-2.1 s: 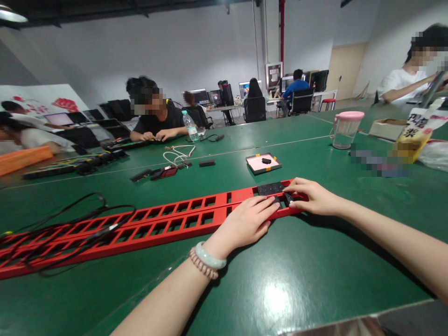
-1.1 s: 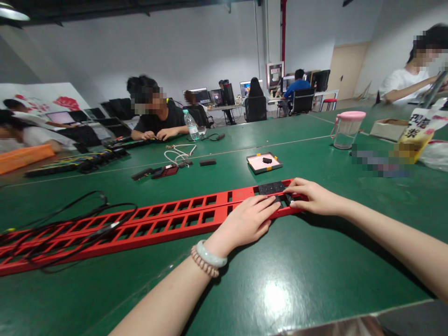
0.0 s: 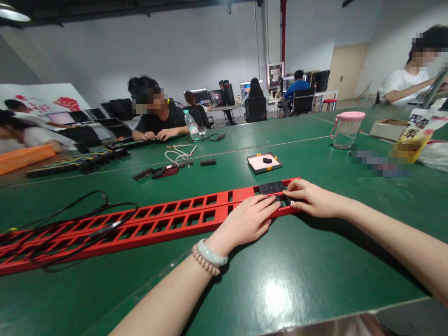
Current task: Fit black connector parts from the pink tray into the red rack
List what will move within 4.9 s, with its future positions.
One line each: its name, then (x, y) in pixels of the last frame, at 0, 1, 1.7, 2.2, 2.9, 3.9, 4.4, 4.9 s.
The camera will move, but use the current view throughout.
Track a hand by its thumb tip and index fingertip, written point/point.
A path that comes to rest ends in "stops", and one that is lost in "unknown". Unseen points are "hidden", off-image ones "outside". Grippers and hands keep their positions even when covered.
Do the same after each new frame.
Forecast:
small black connector part: (267, 161) (267, 161) (264, 165) (268, 165) (289, 169) (285, 183) (284, 195) (284, 198)
right hand: (293, 206)/(281, 199) (285, 182)/(280, 178) (264, 166)/(264, 165) (266, 159)/(264, 157) (293, 170)/(290, 165) (286, 192)/(280, 177) (284, 205)/(274, 188) (285, 206)/(278, 194)

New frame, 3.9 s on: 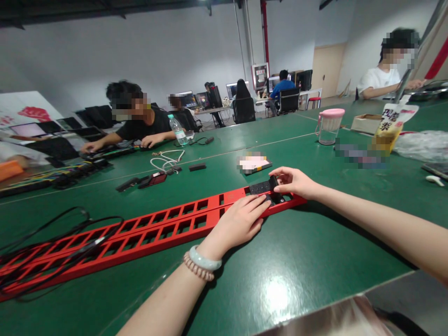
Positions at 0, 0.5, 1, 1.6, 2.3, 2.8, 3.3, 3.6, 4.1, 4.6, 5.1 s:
small black connector part: (274, 183) (273, 195) (273, 198) (273, 198) (273, 200) (272, 200) stops
right hand: (276, 192)/(270, 177) (274, 205)/(264, 189) (275, 206)/(269, 194) (275, 206)/(271, 196) (275, 207)/(269, 201) (276, 208)/(268, 203) (277, 208)/(268, 203) (276, 208)/(268, 204) (273, 198)/(269, 193) (258, 189)/(261, 181) (258, 183)/(262, 184)

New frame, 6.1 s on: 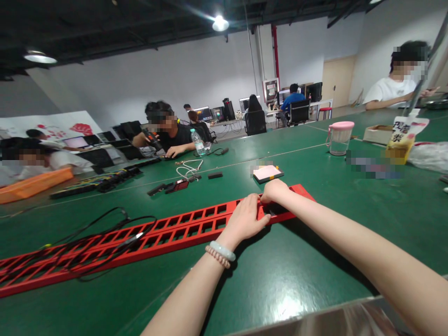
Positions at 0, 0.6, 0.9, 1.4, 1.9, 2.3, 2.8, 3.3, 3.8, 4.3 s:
bunch of black connector parts: (268, 186) (264, 174) (261, 173) (259, 173) (259, 173) (259, 173) (259, 173) (259, 173) hidden hidden
bunch of black connector parts: (276, 209) (276, 209) (276, 209) (272, 211) (271, 210) (262, 171) (262, 171) (264, 170) hidden hidden
small black connector part: hidden hidden hidden hidden hidden hidden hidden (267, 168) (268, 170) (271, 179)
left hand: (269, 215)/(264, 200) (270, 217)/(264, 201) (269, 217)/(263, 202) (268, 216)/(264, 199) (268, 218)/(265, 199) (269, 220)/(265, 199) (269, 220)/(265, 200) (270, 220)/(265, 199) (271, 220)/(261, 198) (271, 221)/(257, 194)
right hand: (258, 202)/(268, 194) (264, 177)/(268, 169) (259, 176)/(263, 168) (265, 210)/(278, 195) (269, 213)/(269, 199) (263, 174)/(265, 173) (264, 169)/(263, 163) (265, 174)/(268, 170) (267, 169)/(269, 171) (273, 180)/(271, 178)

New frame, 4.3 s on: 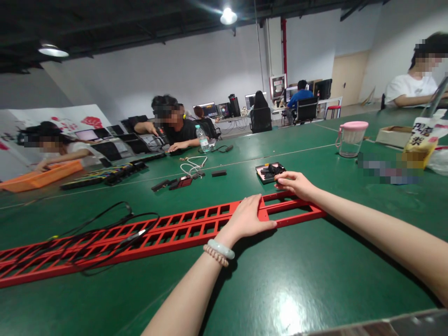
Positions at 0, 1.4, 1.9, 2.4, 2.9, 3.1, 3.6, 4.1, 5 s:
small black connector part: (278, 180) (272, 195) (271, 197) (271, 198) (267, 198) (268, 199) stops
left hand: (277, 225)/(262, 196) (273, 231)/(265, 200) (275, 231)/(266, 198) (275, 231)/(267, 198) (275, 231)/(266, 198) (275, 231)/(266, 197) (275, 230)/(266, 197) (275, 230)/(266, 196) (277, 232)/(273, 197)
right hand: (280, 182)/(277, 179) (273, 202)/(268, 190) (273, 204)/(265, 194) (272, 205)/(265, 195) (272, 205)/(266, 197) (272, 205)/(264, 198) (272, 205)/(265, 196) (273, 205)/(264, 198) (276, 174)/(270, 164)

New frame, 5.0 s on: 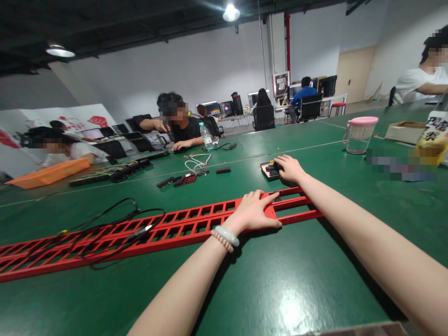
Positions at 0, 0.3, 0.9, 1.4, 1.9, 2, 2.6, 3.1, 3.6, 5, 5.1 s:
small black connector part: hidden hidden (276, 167) (276, 167) (278, 167) (279, 167) (286, 172) (284, 189) (283, 192) stops
right hand: (281, 170)/(274, 160) (280, 172)/(271, 167) (279, 172)/(274, 170) (280, 172)/(274, 169) (280, 171)/(275, 168) (280, 170)/(276, 167) (285, 180)/(287, 169) (286, 196)/(280, 183) (286, 198)/(279, 187) (285, 198)/(277, 192) (285, 198)/(277, 192)

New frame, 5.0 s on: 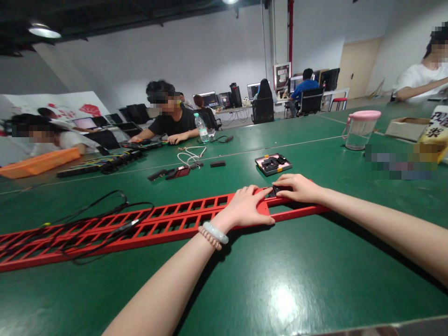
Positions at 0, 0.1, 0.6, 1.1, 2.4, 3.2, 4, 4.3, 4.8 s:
right hand: (279, 195)/(271, 188) (279, 195)/(271, 188) (279, 195)/(274, 190) (279, 195)/(274, 192) (280, 196)/(273, 192) (279, 192)/(273, 190) (270, 169)/(267, 165) (269, 172)/(267, 171) (265, 170)/(264, 171)

